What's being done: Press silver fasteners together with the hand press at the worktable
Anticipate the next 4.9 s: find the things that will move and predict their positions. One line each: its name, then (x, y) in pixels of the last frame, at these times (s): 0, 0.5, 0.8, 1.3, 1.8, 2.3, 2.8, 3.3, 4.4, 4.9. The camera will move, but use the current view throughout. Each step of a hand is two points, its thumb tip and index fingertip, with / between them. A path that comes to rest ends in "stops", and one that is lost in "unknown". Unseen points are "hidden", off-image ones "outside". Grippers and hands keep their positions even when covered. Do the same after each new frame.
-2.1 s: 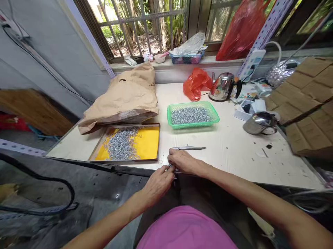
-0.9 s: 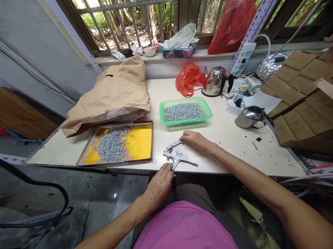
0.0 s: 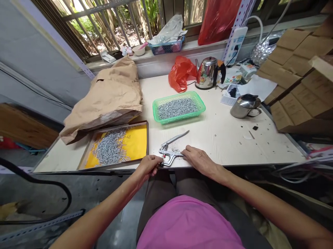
silver hand press pliers: (171, 151) (169, 150) (167, 150) (168, 150) (168, 151) (169, 152) (170, 152) (180, 149) (169, 148) (169, 150)
left hand: (165, 159)/(159, 163) (166, 159)/(161, 162) (166, 160)/(160, 163) (166, 160)/(161, 163) (167, 161)/(160, 163) (168, 161)/(161, 163) (164, 159)/(161, 161) (176, 158)/(179, 143) (190, 168)/(186, 152) (194, 174)/(190, 156)
right hand: (185, 157)/(184, 157) (173, 157)/(166, 154) (169, 161)/(162, 159) (170, 160)/(163, 156) (172, 159)/(165, 149) (181, 161)/(176, 136) (181, 158)/(177, 142) (184, 161)/(180, 140) (184, 154)/(182, 140) (179, 134)/(181, 134)

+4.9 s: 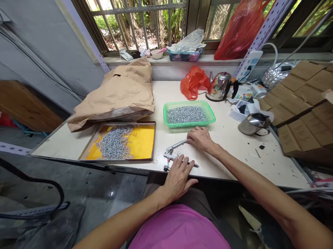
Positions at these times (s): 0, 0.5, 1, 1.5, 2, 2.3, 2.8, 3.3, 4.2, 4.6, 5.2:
silver hand press pliers: (174, 154) (176, 153) (174, 160) (174, 157) (177, 155) (178, 155) (177, 154) (177, 155) (183, 153) (188, 152) (186, 152)
left hand: (197, 182)/(195, 163) (191, 208)/(191, 200) (126, 144)/(127, 147) (134, 143)/(136, 146) (170, 159)/(167, 164) (176, 161)/(170, 166) (175, 164)/(168, 167) (176, 164)/(168, 168) (183, 161)/(183, 153) (186, 160)/(187, 150) (185, 158)/(188, 151)
right hand: (187, 139)/(188, 139) (163, 165)/(164, 166) (183, 110)/(183, 107) (183, 163)/(181, 160) (192, 160)/(188, 161) (192, 160)/(187, 159) (193, 159)/(188, 160) (190, 163)/(185, 139) (190, 160)/(191, 150) stops

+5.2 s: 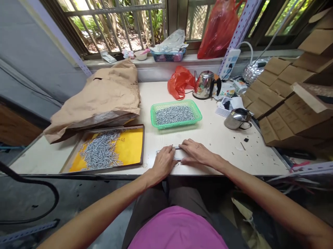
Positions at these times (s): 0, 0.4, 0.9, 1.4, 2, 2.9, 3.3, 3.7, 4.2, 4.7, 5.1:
silver hand press pliers: (176, 154) (166, 157) (166, 156) (166, 158) (166, 157) (164, 163) (165, 163) (165, 159) (169, 157) stops
left hand: (175, 160)/(177, 152) (193, 182)/(191, 165) (193, 189)/(189, 168) (193, 189)/(188, 169) (192, 188)/(189, 166) (111, 145)/(114, 147) (112, 146)/(115, 148) (143, 152)/(144, 155) (156, 166)/(157, 168) (164, 163)/(162, 165) (163, 164)/(162, 168)
right hand: (181, 160)/(180, 150) (178, 142)/(180, 141) (158, 169)/(160, 172) (159, 168)/(158, 173) (160, 170)/(158, 174) (173, 133)/(170, 127) (179, 169)/(174, 165) (176, 163)/(174, 161) (180, 161)/(176, 158) stops

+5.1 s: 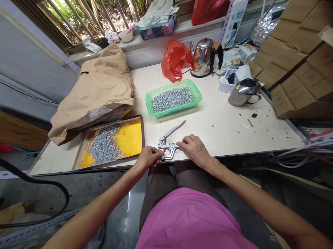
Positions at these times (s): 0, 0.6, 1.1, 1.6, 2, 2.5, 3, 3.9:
silver hand press pliers: (169, 145) (169, 145) (169, 145) (169, 146) (176, 142) (179, 145) (179, 145) (169, 145)
left hand: (164, 152)/(164, 156) (166, 154)/(161, 160) (166, 154)/(161, 159) (165, 154)/(161, 160) (176, 153)/(176, 141) (180, 153)/(177, 141) (177, 148)/(176, 145) (193, 171)/(191, 156)
right hand: (181, 147)/(178, 145) (182, 147)/(178, 146) (180, 150)/(174, 126) (181, 149)/(182, 137) (181, 148)/(181, 139) (184, 149)/(182, 140) (182, 147)/(183, 146) (161, 156)/(163, 156)

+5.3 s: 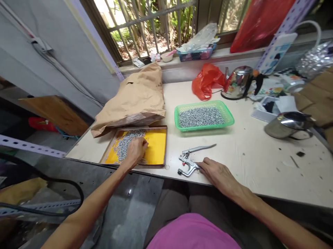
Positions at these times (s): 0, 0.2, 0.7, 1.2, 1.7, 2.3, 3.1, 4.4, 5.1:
silver hand press pliers: (191, 161) (194, 158) (196, 159) (196, 159) (194, 160) (205, 156) (206, 158) (192, 166) (193, 167)
left hand: (147, 144)/(148, 146) (180, 160)/(177, 163) (196, 168)/(189, 172) (196, 171)/(189, 175) (198, 171)/(189, 175) (205, 165)/(205, 150) (208, 159)/(204, 158) (219, 194)/(218, 176) (140, 140)/(142, 143)
right hand: (204, 168)/(199, 168) (210, 164)/(204, 164) (211, 163)/(206, 163) (211, 164)/(207, 165) (206, 165)/(200, 142) (211, 166)/(208, 152) (209, 159)/(211, 157) (174, 148)/(171, 148) (210, 161)/(205, 157)

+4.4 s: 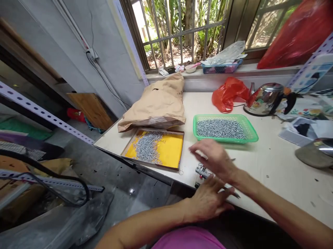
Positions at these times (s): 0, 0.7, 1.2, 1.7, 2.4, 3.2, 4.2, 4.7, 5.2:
silver hand press pliers: (207, 175) (208, 176) (209, 177) (209, 173) (209, 171) (209, 171) (216, 172) (222, 178) (220, 172)
left hand: (235, 210)/(234, 191) (157, 141)/(158, 143) (155, 141)/(156, 141) (157, 140)/(158, 141) (201, 171)/(196, 173) (205, 179)/(196, 180) (214, 182)/(217, 170) (220, 185)/(221, 171) (218, 180)/(219, 167)
right hand: (194, 152)/(190, 152) (228, 173)/(222, 168) (227, 190)/(221, 183) (226, 189)/(221, 183) (225, 184)/(219, 178) (223, 185)/(222, 164) (223, 181)/(222, 172) (229, 187)/(228, 177) (227, 182)/(225, 172)

